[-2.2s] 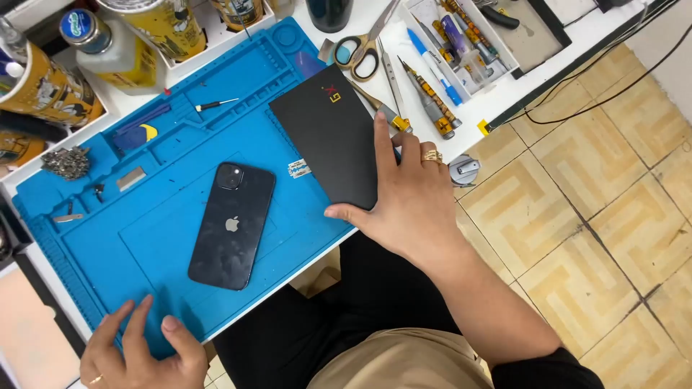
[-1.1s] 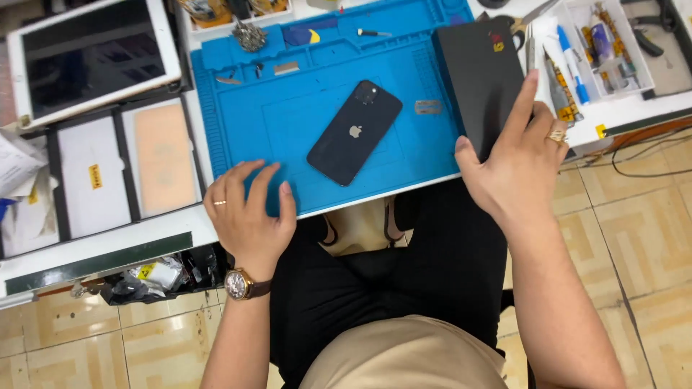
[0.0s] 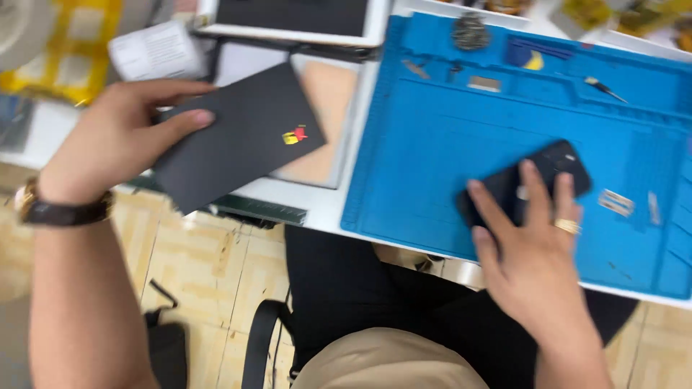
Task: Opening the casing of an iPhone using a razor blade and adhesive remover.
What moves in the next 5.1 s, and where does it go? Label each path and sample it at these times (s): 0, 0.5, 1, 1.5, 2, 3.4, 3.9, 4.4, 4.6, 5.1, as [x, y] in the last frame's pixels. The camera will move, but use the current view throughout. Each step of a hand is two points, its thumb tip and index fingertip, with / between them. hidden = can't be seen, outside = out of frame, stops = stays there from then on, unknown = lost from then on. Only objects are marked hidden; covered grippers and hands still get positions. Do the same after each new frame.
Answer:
black GX box lid: [240, 135] [260, 128] stops
black iPhone: [523, 190] [544, 191] [543, 215] [536, 229] [519, 215] [531, 234] [523, 227] stops
double-edge razor blade: [616, 202] [616, 202] [616, 202] [616, 202] [622, 208] [570, 255] [563, 214] stops
right hand: [479, 236]/[474, 189] [498, 242]/[502, 234] [664, 232]/[675, 212] outside [621, 214]/[640, 195] [581, 253]/[586, 254] [574, 222]/[572, 205] stops

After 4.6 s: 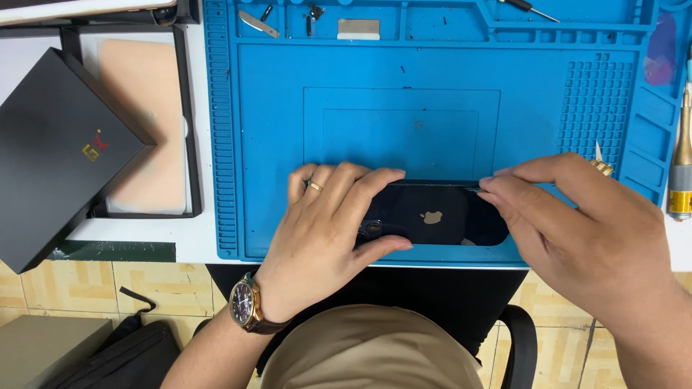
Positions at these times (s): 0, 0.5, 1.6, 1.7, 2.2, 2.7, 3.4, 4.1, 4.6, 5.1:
black iPhone: [429, 213] [430, 214] [432, 217] [432, 218] [430, 224] [431, 238] [424, 263] [428, 267] [428, 264] [448, 240]
double-edge razor blade: [478, 189] [482, 190] [477, 201] [470, 203] [449, 206] [455, 238] [458, 286] [456, 292] [458, 287] [468, 236]
left hand: [414, 244]/[399, 176] [414, 244]/[399, 177] [410, 238]/[399, 183] [409, 239]/[398, 184] [408, 246]/[397, 191] [414, 252]/[405, 227] [417, 275]/[421, 279] [423, 276]/[430, 291] [442, 282]/[402, 261] [418, 252]/[417, 207]
right hand: [492, 203]/[490, 185] [496, 203]/[493, 185] [495, 194]/[488, 196] [489, 193]/[481, 195] [463, 211]/[454, 196] [466, 258]/[465, 224] [477, 301]/[474, 275] [469, 307]/[468, 285] [471, 301]/[473, 281] [479, 278]/[464, 221]

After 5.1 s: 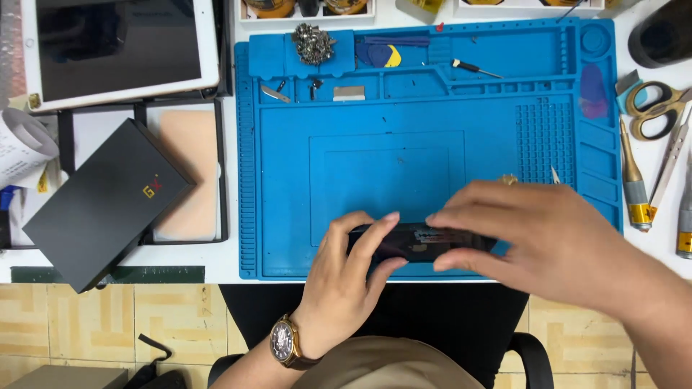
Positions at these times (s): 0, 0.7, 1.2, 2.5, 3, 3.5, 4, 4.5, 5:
black iPhone: [419, 242] [423, 237] [425, 236] [425, 237] [428, 240] [432, 242] [421, 240] [425, 245] [407, 253]
double-edge razor blade: [432, 236] [433, 228] [437, 220] [442, 218] [442, 229] [443, 240] [438, 239] [458, 247] [447, 260]
needle-tip adhesive remover bottle: hidden hidden hidden [499, 240] [592, 207] [542, 147] stops
left hand: [401, 258]/[391, 216] [402, 260]/[393, 250] [401, 256]/[414, 226] [402, 256]/[414, 224] [403, 258]/[415, 232] [405, 261]/[387, 213] [405, 257]/[394, 222] [404, 256]/[397, 231] [363, 247]/[384, 248]
right hand: [442, 268]/[429, 224] [667, 33]/[630, 51] unknown

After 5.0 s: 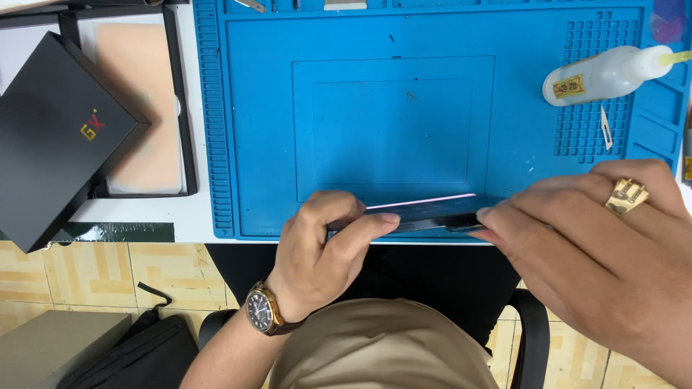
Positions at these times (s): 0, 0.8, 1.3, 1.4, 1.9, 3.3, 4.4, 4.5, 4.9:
black iPhone: [416, 216] [398, 209] [398, 212] [399, 213] [402, 211] [416, 214] [419, 211] [417, 203] [413, 162]
double-edge razor blade: [467, 227] [445, 219] [439, 222] [438, 221] [439, 220] [542, 250] [556, 190] [557, 185] [543, 163]
left hand: [362, 207]/[388, 211] [397, 228]/[344, 205] [382, 214]/[406, 233] [378, 209]/[409, 233] [393, 210]/[419, 227] [469, 235]/[466, 237] [467, 217]/[487, 233] [477, 212]/[459, 207] [451, 188]/[467, 129]
right hand: [487, 239]/[493, 218] [457, 240]/[471, 212] [461, 239]/[468, 213] [459, 238]/[470, 214] [453, 233]/[476, 216] [540, 227]/[518, 223] [549, 216]/[542, 206] [551, 184]/[558, 185] [605, 120]/[673, 57]

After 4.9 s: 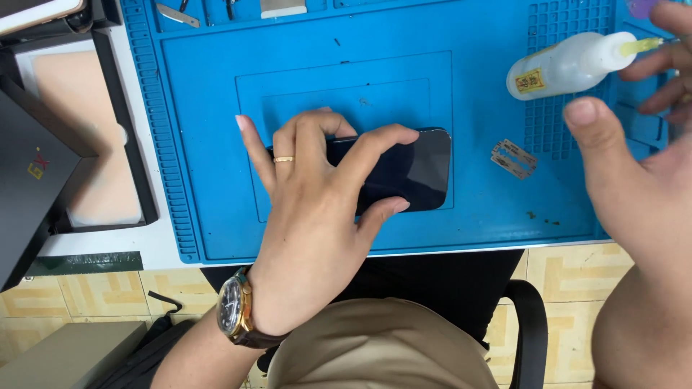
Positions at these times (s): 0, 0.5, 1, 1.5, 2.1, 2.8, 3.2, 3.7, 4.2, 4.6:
black iPhone: [357, 173] [360, 185] [358, 187] [358, 187] [359, 188] [356, 189] [360, 192] [364, 202] [354, 221] [363, 197]
needle-tip adhesive remover bottle: [566, 65] [547, 162] [555, 165] [558, 167] [570, 173] [569, 185] [565, 209] [575, 76] [580, 78] [580, 78]
left hand: [403, 196]/[407, 136] [400, 197]/[408, 160] [397, 199]/[407, 162] [399, 198]/[409, 164] [396, 200]/[409, 170] [398, 198]/[405, 169] [403, 199]/[409, 178] [404, 220]/[391, 210] [383, 235]/[375, 244] [412, 207]/[410, 206]
right hand: [562, 111]/[631, 35] [528, 184]/[525, 108] [547, 188]/[549, 133] [557, 183]/[558, 127] [565, 193]/[554, 131] [560, 204]/[555, 145] [547, 235]/[546, 164] [540, 88]/[590, 55] [553, 158]/[571, 145] [513, 167]/[535, 148]

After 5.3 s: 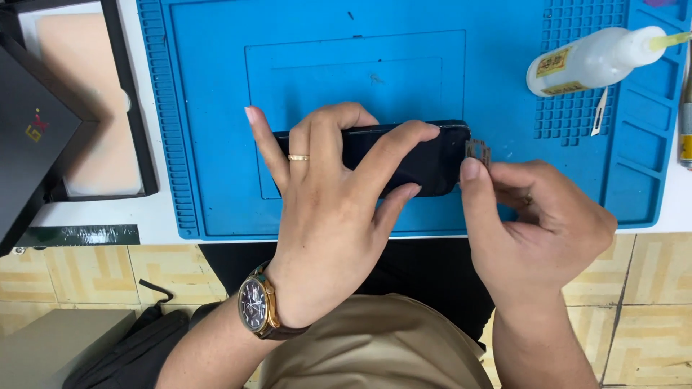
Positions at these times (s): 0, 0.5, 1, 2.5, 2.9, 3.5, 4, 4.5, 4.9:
black iPhone: [371, 160] [365, 157] [368, 154] [366, 154] [367, 155] [368, 155] [375, 170] [373, 208] [368, 211]
double-edge razor blade: [478, 155] [479, 152] [477, 151] [474, 146] [474, 143] [483, 140] [489, 163] [489, 208] [487, 217]
left hand: [411, 175]/[427, 130] [410, 171]/[421, 122] [409, 169]/[419, 122] [415, 168]/[421, 119] [414, 168]/[421, 121] [417, 167]/[424, 124] [411, 162]/[432, 156] [436, 221]/[440, 227] [430, 232]/[436, 235]
right hand: [473, 156]/[478, 172] [467, 153]/[476, 171] [466, 150]/[472, 175] [454, 146]/[467, 167] [463, 142]/[470, 162] [468, 143]/[468, 163] [476, 166]/[479, 169] [487, 210]/[469, 186] [488, 204]/[469, 197]

